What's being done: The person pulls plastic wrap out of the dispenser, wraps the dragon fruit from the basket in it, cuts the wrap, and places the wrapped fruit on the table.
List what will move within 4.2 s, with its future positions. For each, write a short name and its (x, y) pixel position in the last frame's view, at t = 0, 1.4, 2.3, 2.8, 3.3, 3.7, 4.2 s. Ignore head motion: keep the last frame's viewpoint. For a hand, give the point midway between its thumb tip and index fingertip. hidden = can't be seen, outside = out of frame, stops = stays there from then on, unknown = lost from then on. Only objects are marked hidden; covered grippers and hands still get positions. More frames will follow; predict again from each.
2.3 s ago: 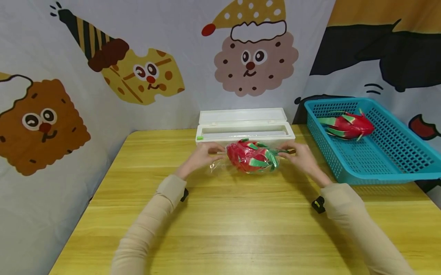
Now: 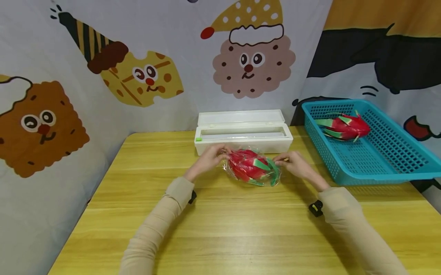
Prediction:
clear plastic wrap sheet: (251, 167) (250, 167) (247, 166) (250, 172) (251, 172) (257, 172) (259, 174)
left hand: (232, 156) (227, 162) (230, 167) (228, 172) (230, 160) (263, 160) (265, 172)
right hand: (276, 163) (269, 167) (268, 167) (270, 166) (269, 163) (295, 139) (327, 139)

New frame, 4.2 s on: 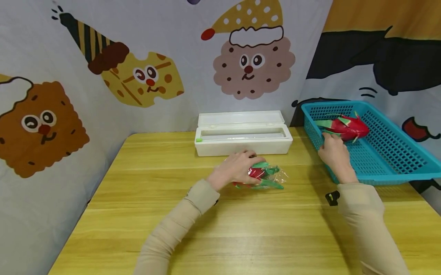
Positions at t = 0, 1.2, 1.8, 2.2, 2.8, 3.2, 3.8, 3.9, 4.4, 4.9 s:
red dragon fruit with green leaves: (255, 174) (180, 165) (150, 163) (147, 162) (139, 164) stops
clear plastic wrap sheet: (259, 174) (184, 165) (151, 161) (148, 161) (138, 164) stops
left hand: (265, 173) (186, 160) (153, 152) (150, 151) (184, 137) (208, 136) (210, 135) (210, 134) (210, 131) (210, 126)
right hand: (327, 140) (325, 139) (325, 140) (325, 140) (299, 131) (281, 133) (279, 131) (278, 130) (277, 127) (280, 123)

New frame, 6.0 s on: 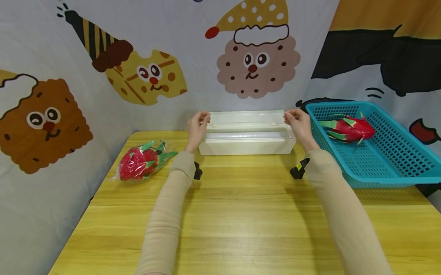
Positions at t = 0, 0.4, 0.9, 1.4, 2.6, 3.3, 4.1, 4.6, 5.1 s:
clear plastic wrap sheet: (247, 126) (247, 124) (247, 122) (248, 118) (248, 111) (248, 106) (249, 101) (249, 98) (250, 94)
left hand: (210, 115) (210, 112) (209, 107) (208, 102) (203, 87) (202, 77) (199, 68) (198, 61) (196, 53)
right hand: (288, 113) (289, 110) (291, 105) (293, 99) (298, 83) (302, 74) (307, 64) (311, 57) (316, 48)

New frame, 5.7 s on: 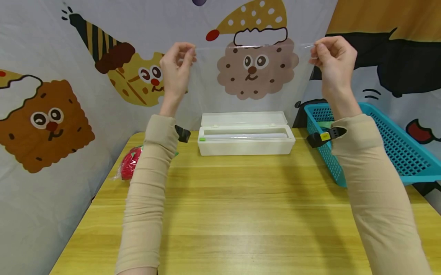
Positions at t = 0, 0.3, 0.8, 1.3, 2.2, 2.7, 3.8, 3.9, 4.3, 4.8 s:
clear plastic wrap sheet: (250, 91) (250, 88) (252, 96) (253, 120) (255, 172) (252, 187) (251, 190) (251, 190) (252, 193) (252, 194)
left hand: (195, 47) (193, 43) (192, 57) (191, 106) (194, 204) (202, 228) (209, 236) (210, 236) (213, 233) (213, 227)
right hand: (319, 41) (322, 36) (332, 49) (345, 106) (339, 199) (320, 231) (301, 234) (301, 237) (310, 239) (319, 238)

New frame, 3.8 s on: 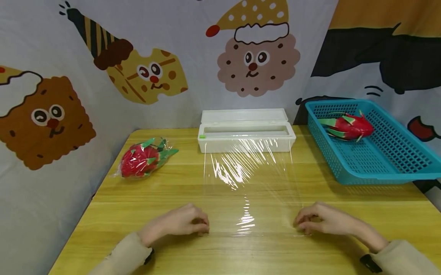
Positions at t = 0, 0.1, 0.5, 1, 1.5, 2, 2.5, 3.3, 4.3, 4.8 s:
red dragon fruit with green leaves: (350, 126) (350, 126) (350, 126) (350, 126) (350, 126) (348, 128) (346, 129) (348, 133) (352, 116) (341, 108)
left hand: (209, 233) (210, 233) (213, 230) (213, 224) stops
right hand: (301, 231) (301, 234) (309, 236) (318, 236) (338, 142) unknown

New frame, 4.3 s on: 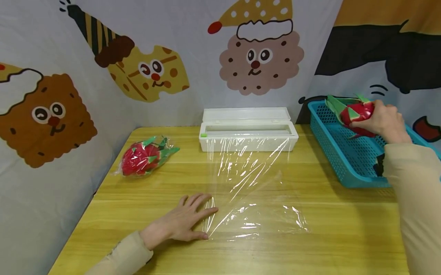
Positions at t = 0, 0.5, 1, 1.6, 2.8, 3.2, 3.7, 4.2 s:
red dragon fruit with green leaves: (356, 115) (346, 107) (307, 124) (264, 167) (259, 180) (257, 170) stops
left hand: (215, 224) (215, 224) (215, 224) (215, 224) (215, 230) (212, 232) (210, 226) (212, 216)
right hand: (367, 112) (359, 106) (318, 128) (273, 167) (284, 189) (291, 229) (295, 226) (295, 207)

